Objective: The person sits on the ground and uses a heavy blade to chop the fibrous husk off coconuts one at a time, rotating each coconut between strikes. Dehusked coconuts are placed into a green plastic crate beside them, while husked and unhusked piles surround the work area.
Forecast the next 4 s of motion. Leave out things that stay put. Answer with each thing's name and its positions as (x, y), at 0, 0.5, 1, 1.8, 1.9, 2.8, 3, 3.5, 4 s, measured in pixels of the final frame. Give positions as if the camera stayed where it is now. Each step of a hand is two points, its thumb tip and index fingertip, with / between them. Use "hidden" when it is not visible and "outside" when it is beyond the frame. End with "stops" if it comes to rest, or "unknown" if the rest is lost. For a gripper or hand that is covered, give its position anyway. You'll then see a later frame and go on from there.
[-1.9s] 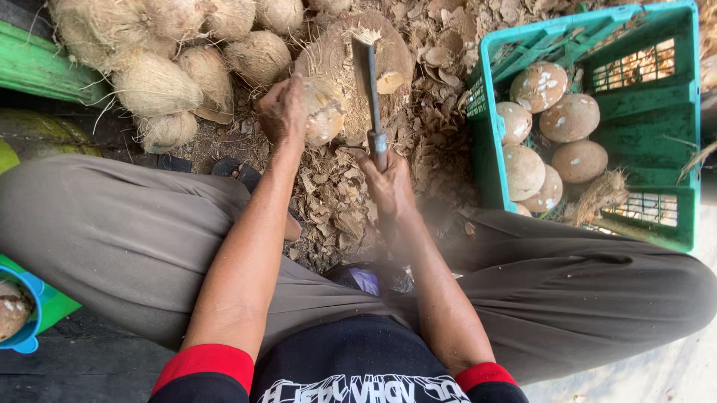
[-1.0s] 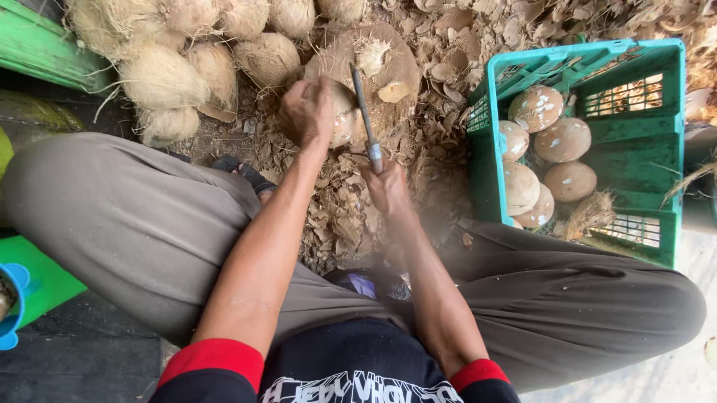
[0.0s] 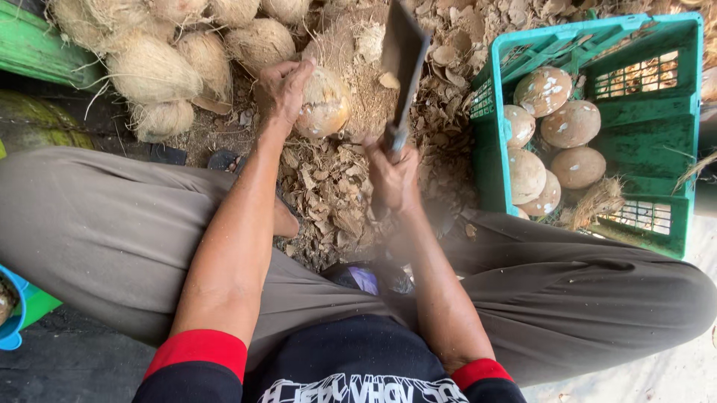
partly peeled coconut: (317, 103) (316, 102) (317, 101) (328, 104) (326, 105) (332, 106) (330, 106) (331, 109) (327, 102)
heavy steel cleaver: (407, 84) (356, 107) (367, 107) (404, 86) (375, 107) (418, 81) (372, 117) (371, 115) (378, 102)
left hand: (310, 57)/(304, 83) (310, 56)/(308, 78) (304, 70)/(303, 85) (321, 67)/(314, 87) (322, 66)/(316, 83) (333, 73)/(315, 75) (334, 78)/(320, 79) (330, 78)/(312, 70) (326, 74)/(307, 62)
right hand: (365, 139)/(371, 153) (346, 158)/(355, 175) (352, 151)/(352, 146) (376, 153)/(385, 167) (366, 158)/(373, 173) (379, 148)/(387, 169) (366, 163)/(373, 165) (362, 164)/(366, 176) (361, 155)/(368, 167)

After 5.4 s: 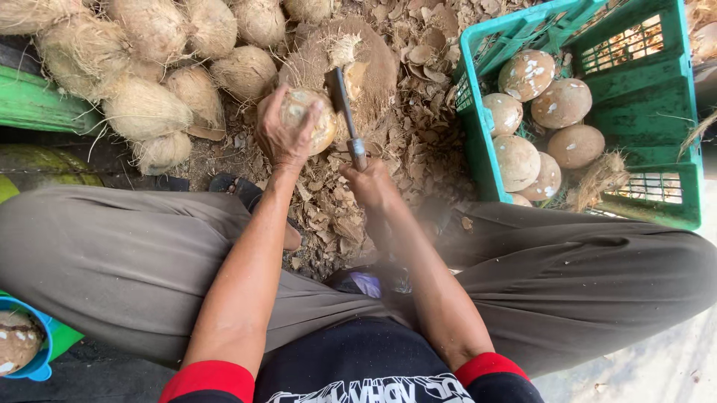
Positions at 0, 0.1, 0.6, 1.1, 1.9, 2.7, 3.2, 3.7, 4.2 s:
partly peeled coconut: (303, 121) (303, 123) (299, 124) (289, 116) (282, 118) (296, 102) (310, 115) (323, 112) (315, 111)
heavy steel cleaver: (347, 114) (359, 107) (339, 116) (337, 113) (329, 118) (351, 111) (358, 124) (369, 112) (358, 105)
left hand: (314, 105)/(285, 86) (313, 109)/(289, 88) (300, 109)/(281, 89) (280, 95)/(275, 82) (287, 98)/(257, 83) (307, 86)/(283, 75) (272, 81)/(291, 89) (301, 63)/(299, 88) (308, 73)/(290, 81)
right hand: (337, 164)/(346, 175) (351, 163)/(355, 171) (340, 170)/(346, 182) (342, 166)/(359, 154) (332, 160)/(340, 168) (355, 164)/(375, 171) (351, 168)/(361, 179) (365, 160)/(377, 178) (352, 164)/(353, 168)

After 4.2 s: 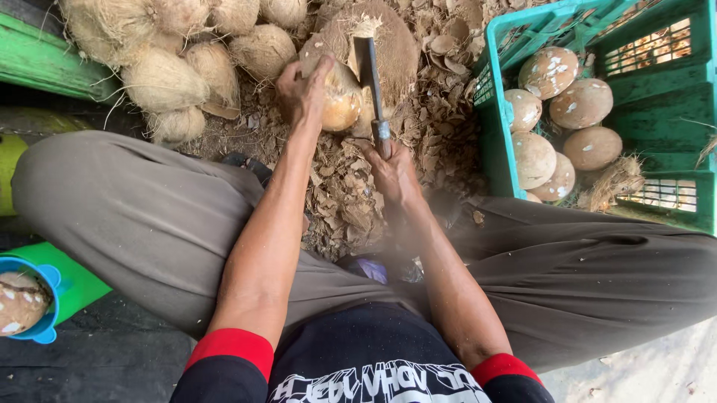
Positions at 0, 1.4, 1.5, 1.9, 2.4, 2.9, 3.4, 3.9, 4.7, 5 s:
partly peeled coconut: (330, 96) (320, 102) (321, 100) (318, 101) (320, 105) (313, 106) (321, 107) (319, 107) stops
heavy steel cleaver: (375, 92) (360, 97) (360, 80) (382, 92) (355, 83) (363, 101) (364, 104) (384, 85) (410, 72) (365, 112)
left hand: (328, 56)/(308, 65) (299, 65)/(306, 81) (300, 65)/(306, 81) (293, 51)/(287, 63) (299, 70)/(299, 91) (307, 76)/(293, 87) (306, 68)/(308, 75) (307, 67)/(304, 82) (300, 79)/(302, 88) (300, 74)/(295, 78)
right hand: (365, 152)/(365, 156) (350, 147)/(365, 168) (353, 141)/(367, 164) (368, 144)/(375, 159) (350, 143)/(364, 169) (357, 152)/(368, 150) (357, 157)/(371, 175) (365, 142)/(378, 162) (365, 141)/(376, 163) (360, 165)/(367, 174)

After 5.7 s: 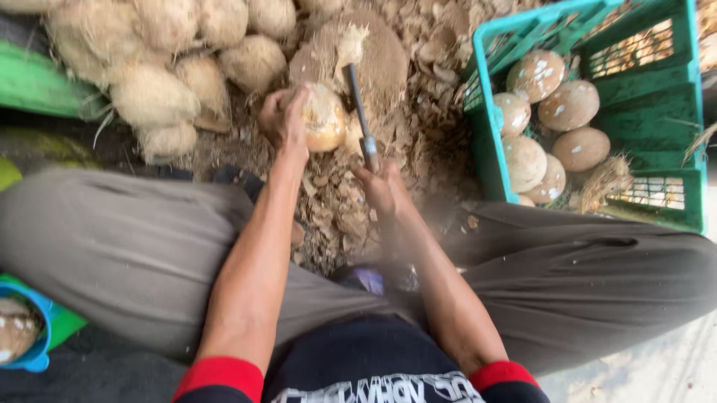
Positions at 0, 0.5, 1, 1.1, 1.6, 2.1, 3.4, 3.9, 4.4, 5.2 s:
partly peeled coconut: (314, 118) (324, 115) (320, 113) (321, 114) (322, 114) (315, 116) (327, 107) stops
heavy steel cleaver: (360, 113) (374, 104) (374, 110) (382, 94) (390, 98) (360, 122) (366, 93) (385, 72) (418, 75) (397, 90)
left hand: (306, 84)/(295, 89) (316, 81)/(302, 79) (303, 81)/(300, 85) (306, 85)/(303, 89) (311, 86)/(299, 82) (288, 81)/(292, 97) (296, 106)/(295, 88) (307, 69)/(309, 86) (304, 73)/(309, 88) (310, 74)/(313, 87)
right hand: (355, 166)/(362, 172) (360, 161)/(374, 176) (365, 163)/(377, 173) (363, 157)/(374, 171) (372, 160)/(379, 171) (356, 170)/(362, 175) (354, 146)/(365, 166) (367, 141)/(373, 148) (369, 135)/(373, 153) (360, 145)/(367, 163)

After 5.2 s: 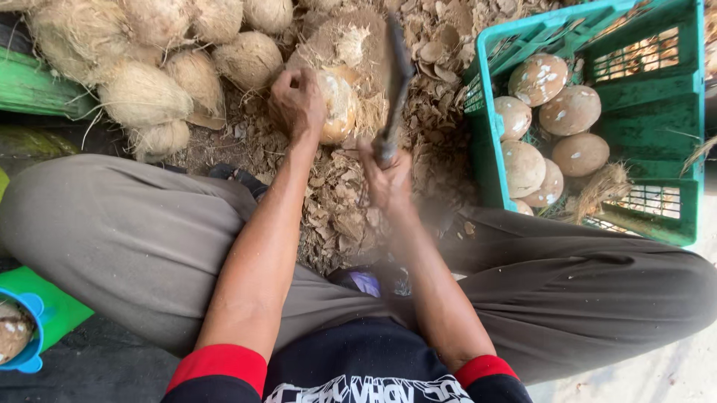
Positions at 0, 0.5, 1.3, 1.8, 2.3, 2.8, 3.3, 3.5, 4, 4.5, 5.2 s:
partly peeled coconut: (326, 107) (313, 113) (314, 113) (308, 115) (309, 116) (308, 116) (306, 116) (308, 117) (309, 116) (309, 116) (302, 115)
heavy steel cleaver: (397, 92) (374, 109) (358, 113) (389, 86) (365, 101) (363, 100) (353, 113) (378, 85) (368, 92) (361, 110) (353, 131)
left hand: (307, 71)/(310, 85) (284, 75)/(294, 83) (301, 80)/(300, 86) (285, 82)/(289, 87) (286, 91)/(286, 88) (284, 88)/(285, 91) (292, 84)/(285, 83) (291, 90)/(285, 89) (296, 86)/(279, 92) (296, 92)/(279, 98) (290, 87)/(283, 92)
right hand: (357, 148)/(365, 167) (364, 152)/(376, 150) (350, 165)/(353, 178) (366, 144)/(376, 164) (355, 158)/(362, 168) (354, 157)/(358, 164) (349, 166)/(352, 168) (346, 159)/(356, 173) (350, 156)/(354, 165) (358, 169)/(366, 173) (373, 162)/(366, 164)

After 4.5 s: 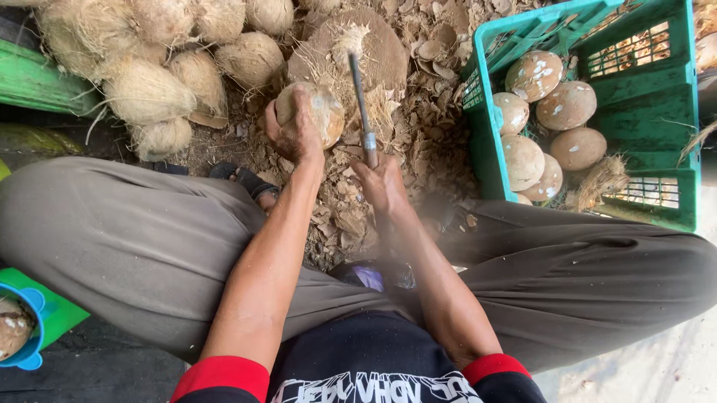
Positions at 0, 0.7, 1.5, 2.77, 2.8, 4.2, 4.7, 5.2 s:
heavy steel cleaver: (362, 107) (354, 129) (358, 116) (362, 99) (374, 91) (348, 111) (343, 107) (346, 92)
left hand: (297, 92)/(280, 98) (292, 86)/(284, 91) (283, 84)/(278, 90) (298, 60)/(298, 82) (298, 60)/(298, 82) (293, 68)/(295, 90) (286, 73)/(287, 93) (279, 74)/(291, 89)
right hand: (359, 165)/(367, 170) (373, 159)/(366, 162) (357, 164)/(365, 172) (358, 150)/(358, 163) (358, 147)/(361, 162) (344, 153)/(349, 131) (338, 155)/(351, 173) (338, 150)/(348, 162)

